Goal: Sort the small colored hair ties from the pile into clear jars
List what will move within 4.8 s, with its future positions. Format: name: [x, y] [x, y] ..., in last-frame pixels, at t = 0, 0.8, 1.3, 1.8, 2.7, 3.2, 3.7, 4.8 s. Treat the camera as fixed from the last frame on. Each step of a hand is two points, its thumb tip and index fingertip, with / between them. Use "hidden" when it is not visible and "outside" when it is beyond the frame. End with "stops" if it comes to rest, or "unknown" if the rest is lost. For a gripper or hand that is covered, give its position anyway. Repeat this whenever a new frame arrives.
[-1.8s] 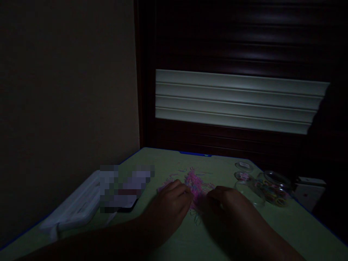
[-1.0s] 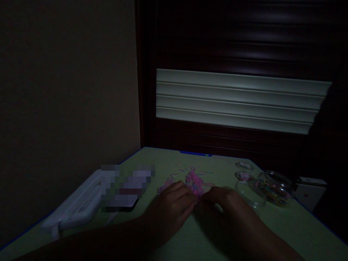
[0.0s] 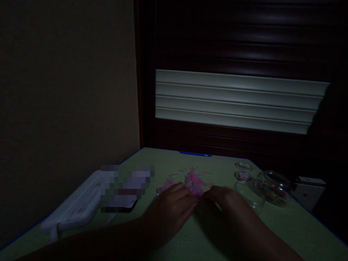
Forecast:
small hair tie: [199, 198] [238, 174] hidden hidden hidden hidden hidden hidden
small hair tie: hidden hidden hidden hidden [198, 203] [199, 202] [212, 191] [245, 177]
right hand: [207, 204]/[203, 211] [248, 185]/[237, 182] [253, 187]/[241, 184] [230, 184]/[220, 179] [207, 207]/[198, 215] [209, 208]/[200, 217] [219, 197]/[215, 204] [259, 188]/[249, 188]

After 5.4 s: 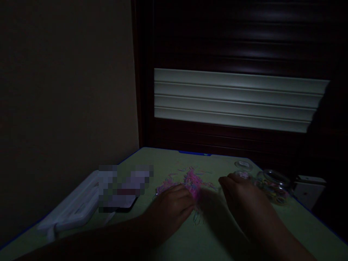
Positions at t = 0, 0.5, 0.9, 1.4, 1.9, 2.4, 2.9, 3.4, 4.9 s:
left hand: [195, 206]/[197, 210] [194, 210]/[198, 213] [193, 208]/[196, 212] [187, 200]/[194, 202] [184, 200]/[195, 192] [186, 198]/[198, 191] [189, 199]/[194, 200] [192, 204]/[194, 203] [192, 192]/[192, 193]
right hand: [230, 190]/[223, 193] [215, 207]/[208, 210] [213, 206]/[208, 211] [209, 206]/[207, 213] [207, 205]/[207, 215] [206, 204]/[205, 213] [205, 204]/[205, 212] [210, 205]/[207, 211] [204, 200]/[204, 210]

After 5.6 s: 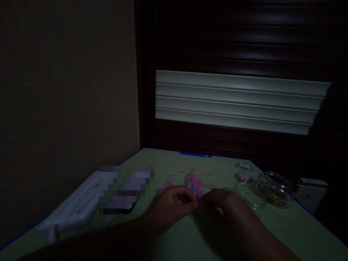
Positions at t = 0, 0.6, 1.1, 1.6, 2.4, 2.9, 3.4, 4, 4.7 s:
small pink hair tie: [198, 202] [225, 188] [244, 178] [241, 178] hidden hidden hidden hidden hidden
left hand: [198, 206]/[197, 207] [196, 198]/[196, 203] [193, 196]/[194, 200] [191, 194]/[192, 198] [182, 194]/[183, 199] [180, 197]/[184, 202] [182, 199]/[181, 206] [184, 198]/[182, 203] [194, 203]/[198, 205]

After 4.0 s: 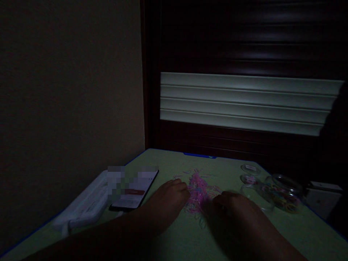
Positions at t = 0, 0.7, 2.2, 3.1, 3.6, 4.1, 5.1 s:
small pink hair tie: hidden [199, 202] [205, 203] [244, 179] [247, 181] hidden hidden
left hand: [189, 199]/[187, 204] [199, 204]/[203, 207] [202, 206]/[204, 210] [200, 206]/[203, 210] [200, 205]/[203, 210] [200, 205]/[203, 209] [184, 196]/[186, 204]
right hand: [216, 207]/[217, 221] [216, 207]/[216, 217] [213, 207]/[207, 214] [254, 189]/[244, 188] [264, 198]/[245, 189] unknown

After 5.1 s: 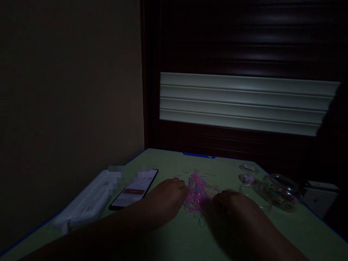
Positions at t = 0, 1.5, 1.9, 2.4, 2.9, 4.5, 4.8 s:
small pink hair tie: hidden hidden hidden [194, 196] [203, 197] hidden [247, 182]
left hand: [184, 196]/[185, 204] [185, 201]/[185, 209] [185, 198]/[186, 207] [193, 199]/[195, 206] [199, 205]/[202, 208] stops
right hand: [219, 205]/[218, 220] [214, 205]/[218, 219] [214, 204]/[218, 219] [216, 205]/[217, 217] [212, 203]/[205, 203] unknown

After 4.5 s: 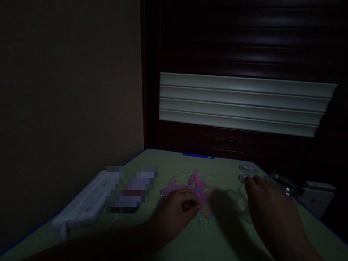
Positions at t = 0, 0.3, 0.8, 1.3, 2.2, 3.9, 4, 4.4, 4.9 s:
left hand: [198, 207]/[201, 212] [198, 207]/[201, 211] [197, 206]/[201, 209] [194, 205]/[195, 211] [191, 207]/[196, 212] [189, 206]/[193, 212] [189, 205]/[195, 210] [192, 206]/[195, 211] [194, 206]/[197, 211]

